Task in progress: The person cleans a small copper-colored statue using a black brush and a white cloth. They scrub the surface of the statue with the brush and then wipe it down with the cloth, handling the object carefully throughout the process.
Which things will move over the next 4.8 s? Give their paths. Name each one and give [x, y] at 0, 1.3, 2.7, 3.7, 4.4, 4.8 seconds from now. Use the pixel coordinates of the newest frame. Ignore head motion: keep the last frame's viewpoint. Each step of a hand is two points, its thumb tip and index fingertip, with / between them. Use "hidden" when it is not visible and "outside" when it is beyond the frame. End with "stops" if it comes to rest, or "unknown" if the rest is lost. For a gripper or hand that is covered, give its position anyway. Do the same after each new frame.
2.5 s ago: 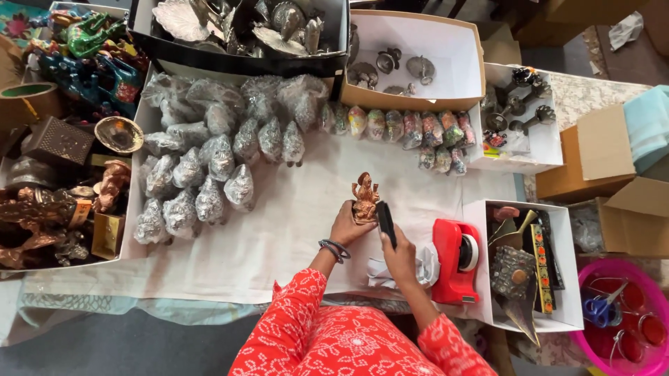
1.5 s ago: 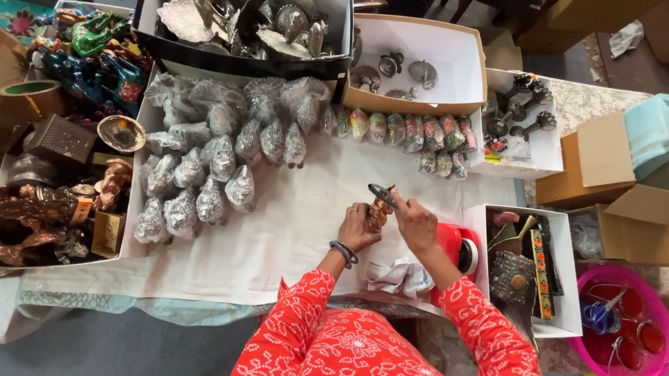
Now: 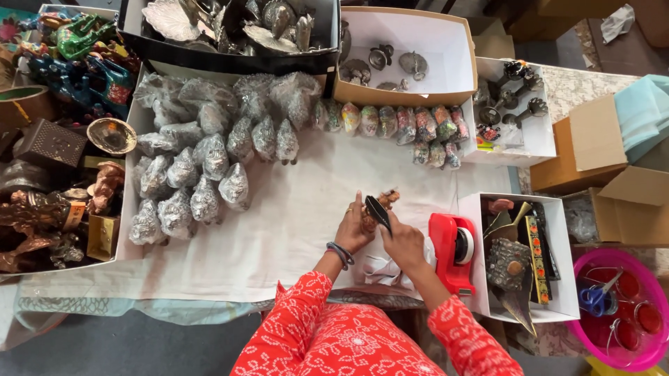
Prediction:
small copper statue: [378, 207] [372, 203] [366, 203] [372, 205] [371, 209] [363, 220]
black brush: [378, 213] [368, 223] [389, 233] [361, 225] [371, 234] [374, 248]
left hand: [374, 231]/[356, 189] [374, 222]/[356, 193] [371, 231]/[362, 205] [375, 223]/[355, 193] [375, 223]/[358, 193] [358, 233]/[352, 202]
right hand: [381, 227]/[388, 214] [378, 240]/[382, 229] [397, 245]/[401, 231] [369, 239]/[374, 226] [376, 247]/[380, 231] [380, 264]/[385, 249]

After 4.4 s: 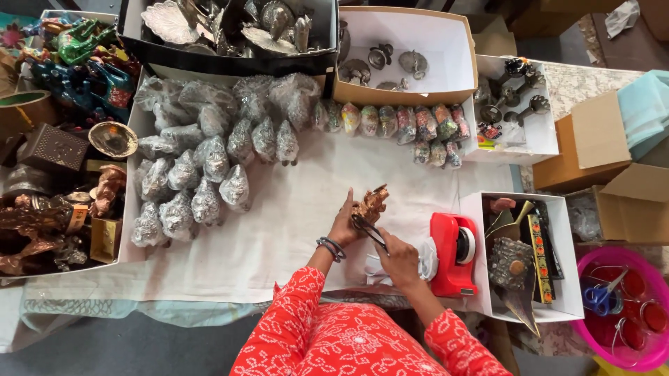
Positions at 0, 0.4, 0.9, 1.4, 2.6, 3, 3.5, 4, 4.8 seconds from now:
small copper statue: [370, 207] [363, 218] [348, 209] [354, 211] [357, 207] [360, 209] [361, 207] stops
black brush: [370, 232] [374, 246] [386, 211] [368, 198] [373, 208] [372, 224] [366, 232] [358, 233] [372, 218]
left hand: [375, 221]/[358, 190] [358, 231]/[351, 199] [358, 224]/[334, 201] [352, 224]/[343, 203] [360, 217]/[346, 198] [358, 222]/[350, 203] [356, 223]/[351, 203] [342, 219]/[354, 203] [352, 220]/[351, 199]
right hand: [375, 244]/[379, 228] [380, 261]/[385, 246] [389, 223]/[394, 207] [375, 209]/[366, 191] [370, 219]/[380, 206] [365, 237]/[378, 228] [360, 238]/[368, 239] [349, 235]/[352, 234] [381, 231]/[380, 215]

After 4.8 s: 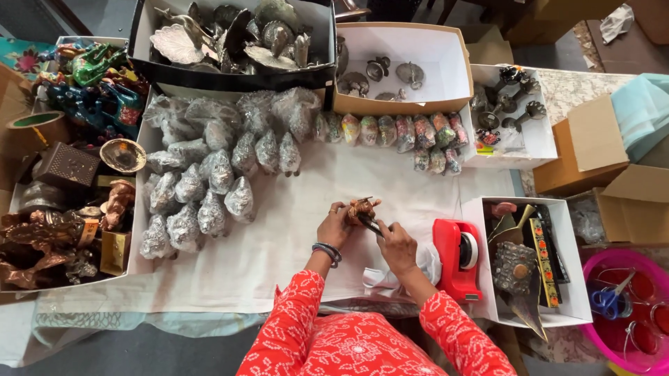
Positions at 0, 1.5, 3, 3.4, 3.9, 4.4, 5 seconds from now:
black brush: [371, 225] [390, 220] [391, 215] [368, 212] [349, 212] [343, 210] [351, 210]
right hand: [381, 237]/[379, 221] [389, 230]/[398, 226] [395, 227]/[402, 218] [381, 221]/[378, 205] [366, 211]/[362, 208] [361, 211]/[357, 209] [371, 216]/[362, 211]

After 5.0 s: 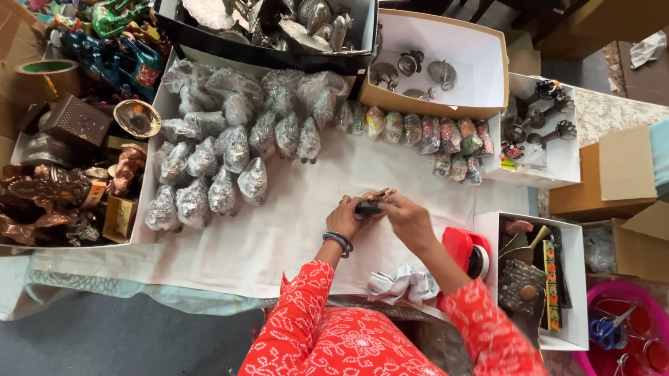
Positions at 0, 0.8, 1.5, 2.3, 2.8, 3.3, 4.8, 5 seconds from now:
small copper statue: [373, 200] [375, 206] [376, 205] [370, 205] [368, 203] [371, 210] [362, 224] [361, 222]
black brush: [369, 209] [393, 242] [396, 217] [418, 226] [421, 236] stops
white cloth: [402, 284] [402, 284] [402, 284] [402, 284] [402, 284] [402, 284] [407, 246] [389, 244]
left hand: [370, 217]/[364, 201] [362, 217]/[364, 201] [366, 220]/[364, 199] [353, 212]/[361, 193] [357, 202]/[357, 185] [364, 198]/[369, 193] [356, 210]/[357, 211] [356, 213]/[358, 212]
right hand: [389, 218]/[380, 212] [390, 247]/[398, 241] [390, 226]/[395, 220] [409, 238]/[425, 226] [387, 206]/[396, 188] [384, 209]/[385, 203] [405, 239]/[414, 233] [366, 227]/[384, 222]

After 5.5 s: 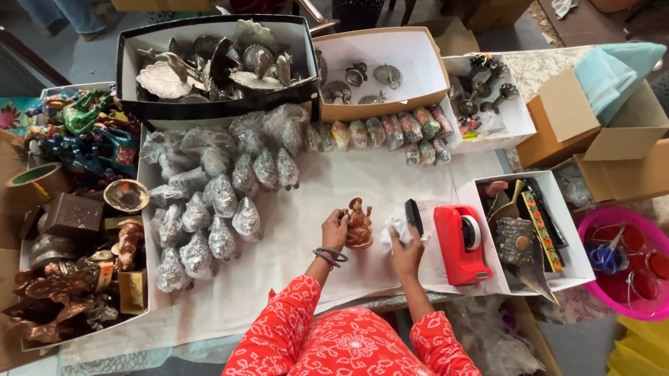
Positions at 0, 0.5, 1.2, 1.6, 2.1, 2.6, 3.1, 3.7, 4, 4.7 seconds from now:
small copper statue: [359, 225] [355, 218] [356, 223] [356, 222] [361, 229] [366, 222] [374, 222] [371, 215] [369, 212] [369, 221]
white cloth: [396, 233] [374, 223] [387, 223] [380, 228] [384, 238] [383, 228] [386, 241] [389, 237] [375, 221] [377, 236]
left hand: [347, 215]/[347, 214] [347, 215]/[347, 213] [345, 211]/[345, 209] [346, 214]/[345, 213] [354, 220]/[351, 218] [369, 228]/[359, 225] [379, 234]/[377, 214] [380, 225]/[372, 212] [375, 230]/[374, 209] [376, 239]/[377, 214]
right hand: [389, 231]/[401, 226] [355, 250]/[354, 231] [377, 253]/[381, 223] [379, 237]/[387, 227] [389, 255]/[398, 241] [376, 242]/[388, 227] [381, 242]/[389, 230] [393, 245]/[402, 236] [372, 240]/[374, 214] [384, 240]/[388, 222]

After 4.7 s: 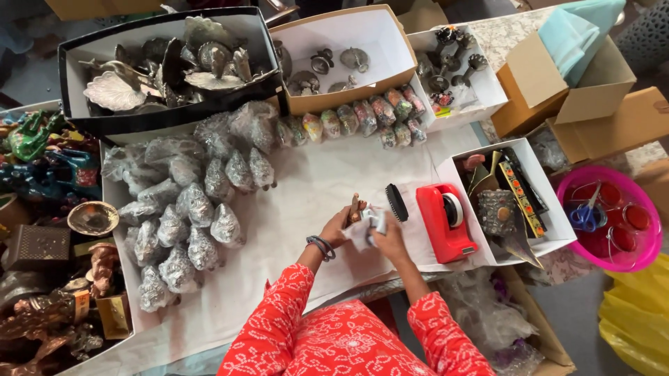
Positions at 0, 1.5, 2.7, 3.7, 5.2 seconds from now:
small copper statue: [355, 212] [345, 223] [342, 216] [346, 197] [320, 207]
white cloth: [365, 227] [363, 240] [364, 212] [356, 206] [337, 221]
left hand: [364, 230]/[363, 204] [345, 220]/[349, 211] [334, 210]/[346, 214] [352, 208]/[344, 200] [329, 220]/[325, 207]
right hand: [372, 229]/[374, 212] [363, 227]/[352, 225] [362, 204]/[356, 203] [361, 202]/[363, 189] [329, 238]/[337, 223]

